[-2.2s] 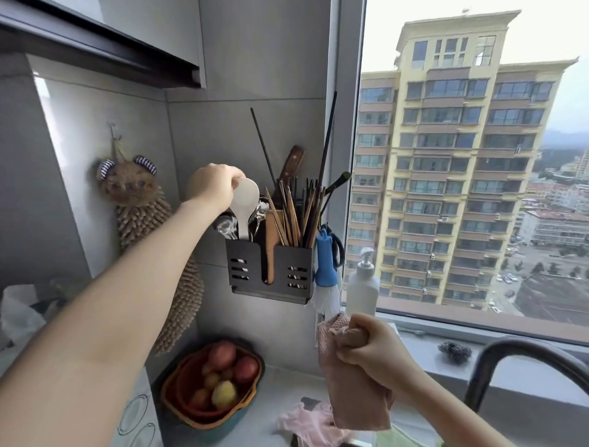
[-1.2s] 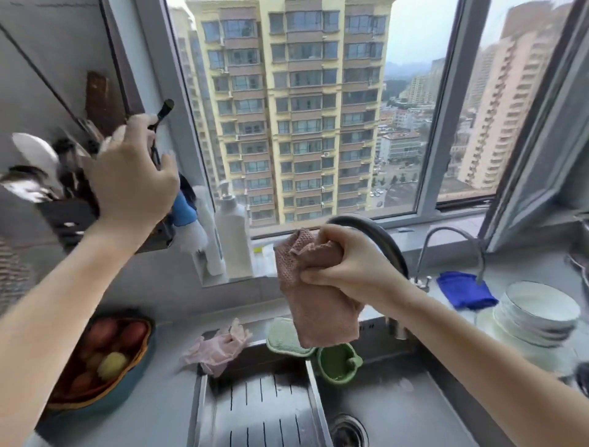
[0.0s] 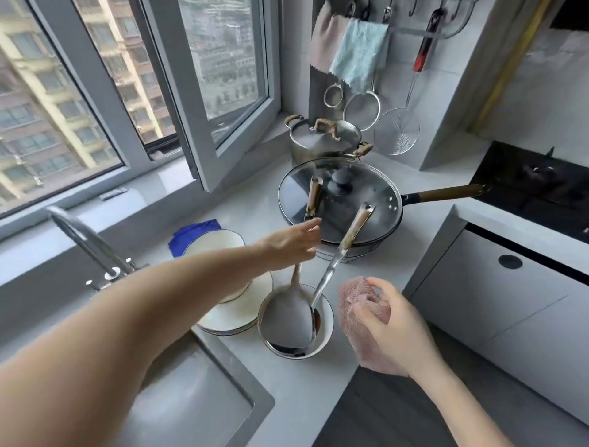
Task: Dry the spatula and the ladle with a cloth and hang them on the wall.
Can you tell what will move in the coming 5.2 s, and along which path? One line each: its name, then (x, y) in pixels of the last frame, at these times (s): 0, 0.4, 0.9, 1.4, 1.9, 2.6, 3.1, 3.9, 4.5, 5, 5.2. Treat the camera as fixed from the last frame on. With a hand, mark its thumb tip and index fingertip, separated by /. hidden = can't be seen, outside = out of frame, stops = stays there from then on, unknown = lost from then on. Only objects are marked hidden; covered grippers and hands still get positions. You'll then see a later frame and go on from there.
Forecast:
dusty pink drying cloth: (363, 324) (364, 307) (363, 299) (306, 248) (259, 213) (151, 297) (251, 221) (163, 344) (264, 212) (315, 184) (273, 217)
steel spatula with wooden handle: (296, 273) (298, 262) (281, 237) (258, 201) (106, 222) outside (98, 387) (142, 420) (125, 429) (84, 407) (47, 416)
left hand: (267, 253)/(276, 252) (284, 235)/(286, 238) unknown
right hand: (354, 304)/(360, 278) (357, 292)/(361, 270) (356, 284)/(360, 265) (306, 256)/(300, 235) (240, 213)/(242, 192) (89, 350)/(123, 254) (235, 244)/(276, 225) (138, 361)/(148, 329) (246, 194)/(251, 188) (347, 103)/(324, 131) (310, 116)/(286, 141)

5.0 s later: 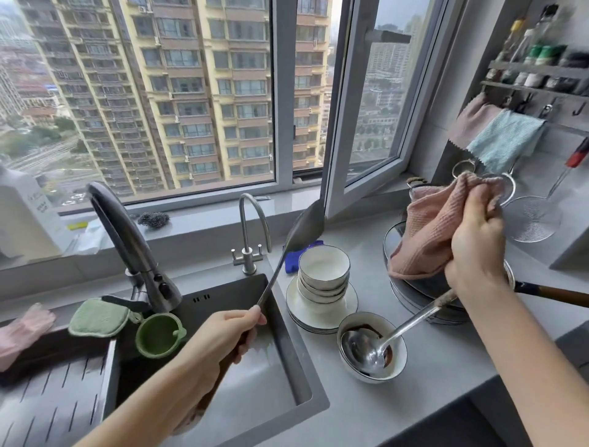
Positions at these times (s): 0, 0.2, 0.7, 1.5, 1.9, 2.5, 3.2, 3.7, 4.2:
dusty pink drying cloth: (434, 229) (400, 238) (270, 284) (331, 230) (344, 268) (445, 189) (513, 227) (549, 336) outside
steel spatula with wooden handle: (263, 299) (256, 290) (268, 310) (257, 334) (268, 348) (313, 279) (367, 308) (475, 231) outside
left hand: (262, 307)/(269, 324) (264, 305)/(257, 311) (265, 302)/(258, 334) (236, 338)/(232, 355) (252, 350)/(233, 364) (331, 290)/(332, 317) (398, 321)/(389, 357) (501, 223)/(478, 225) outside
right hand: (479, 180)/(454, 194) (450, 182)/(427, 193) (258, 277)/(270, 271) (332, 215)/(321, 214) (330, 255)/(345, 283) (460, 180)/(436, 198) (531, 192)/(532, 184) (532, 245)/(518, 221) outside

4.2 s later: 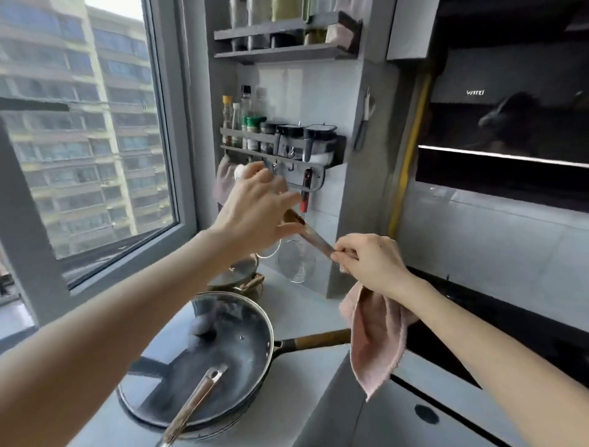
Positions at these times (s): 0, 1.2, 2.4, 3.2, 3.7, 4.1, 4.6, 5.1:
dusty pink drying cloth: (375, 332) (312, 274) (286, 265) (298, 260) (252, 292) (215, 339) (208, 348) (216, 339)
steel spatula with wooden handle: (322, 244) (307, 229) (295, 223) (278, 263) stops
steel ladle with wooden handle: (173, 433) (173, 433) (173, 433) (173, 433) (173, 433) outside outside outside
left hand: (304, 227)/(298, 203) (264, 206)/(273, 183) (256, 189)/(270, 171) (251, 193)/(258, 174) (112, 340)/(99, 337) outside outside outside
right hand: (331, 251)/(336, 260) (309, 234)/(309, 236) (294, 224)/(293, 228) (288, 222)/(294, 213) (216, 244)/(218, 237) (150, 289)/(149, 276) (149, 307)/(150, 291) (155, 291)/(153, 276)

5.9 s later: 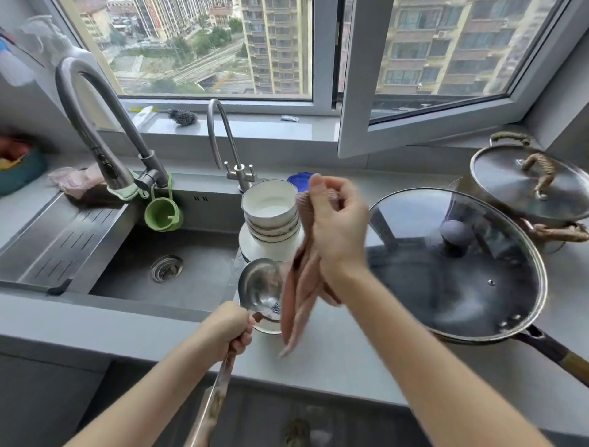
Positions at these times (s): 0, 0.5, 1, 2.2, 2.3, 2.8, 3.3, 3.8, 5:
dusty pink drying cloth: (302, 272) (257, 257) (306, 239) (272, 257) (275, 247) (291, 227) (247, 234) (303, 228) (256, 242)
steel ladle with wooden handle: (232, 348) (210, 334) (204, 317) (203, 322) (207, 323) (177, 295) (208, 287) (220, 295) (260, 262)
left hand: (244, 322)/(250, 322) (250, 301)/(246, 298) (249, 284)/(241, 279) (250, 295)/(244, 291) (253, 291)/(245, 286) (222, 268)/(209, 286) (236, 274)/(223, 286) (243, 294)/(224, 304) (251, 287)/(238, 287)
right hand: (314, 178)/(312, 184) (248, 235)/(249, 220) (255, 195)/(266, 216) (275, 267)/(262, 242) (278, 257)/(266, 235) (299, 236)/(280, 207) (235, 243)/(240, 222) (298, 204)/(297, 216) (248, 238)/(266, 245)

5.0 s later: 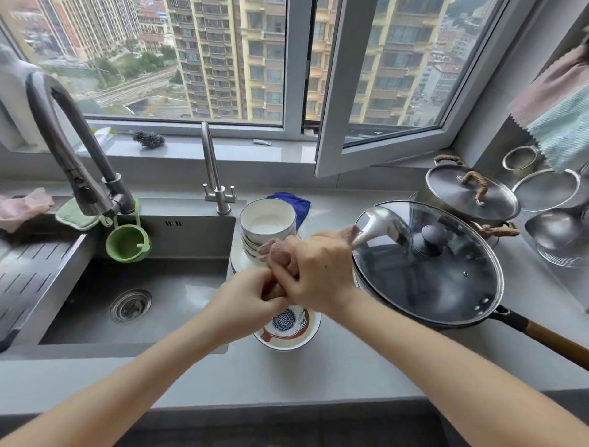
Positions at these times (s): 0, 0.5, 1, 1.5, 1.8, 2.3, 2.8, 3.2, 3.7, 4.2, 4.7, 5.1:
dusty pink drying cloth: (283, 254) (368, 191) (402, 177) (420, 193) (460, 215) outside outside outside outside outside outside outside
steel ladle with wooden handle: (299, 272) (288, 279) (293, 250) (308, 243) (409, 204) outside outside outside outside outside outside outside
left hand: (289, 298)/(273, 300) (281, 285)/(276, 294) (290, 262)/(319, 274) (309, 258)/(300, 275) (399, 213)/(387, 230) outside outside outside outside outside outside (588, 152)/outside
right hand: (277, 252)/(293, 257) (375, 168)/(381, 177) (427, 150)/(422, 159) (429, 210)/(424, 174) (452, 226)/(442, 164) outside/(585, 196) outside outside outside outside outside outside

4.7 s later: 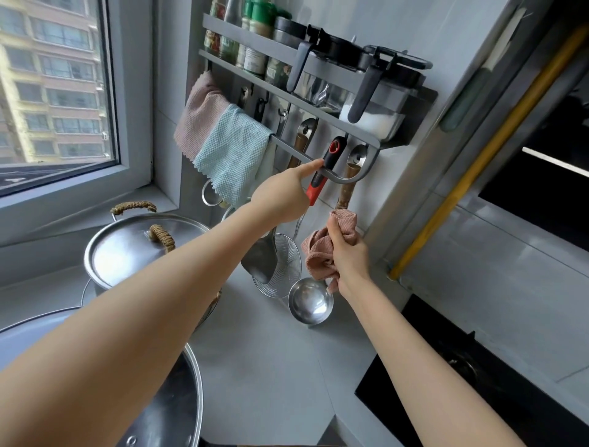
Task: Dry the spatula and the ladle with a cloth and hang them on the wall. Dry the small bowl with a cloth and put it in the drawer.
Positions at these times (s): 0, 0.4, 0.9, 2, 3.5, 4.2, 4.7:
dusty pink drying cloth: (326, 247) (294, 271) outside hidden hidden hidden hidden
left hand: (285, 195)/(325, 156) (223, 204)/(241, 152) unknown
right hand: (330, 215)/(332, 230) (275, 255)/(305, 220) unknown

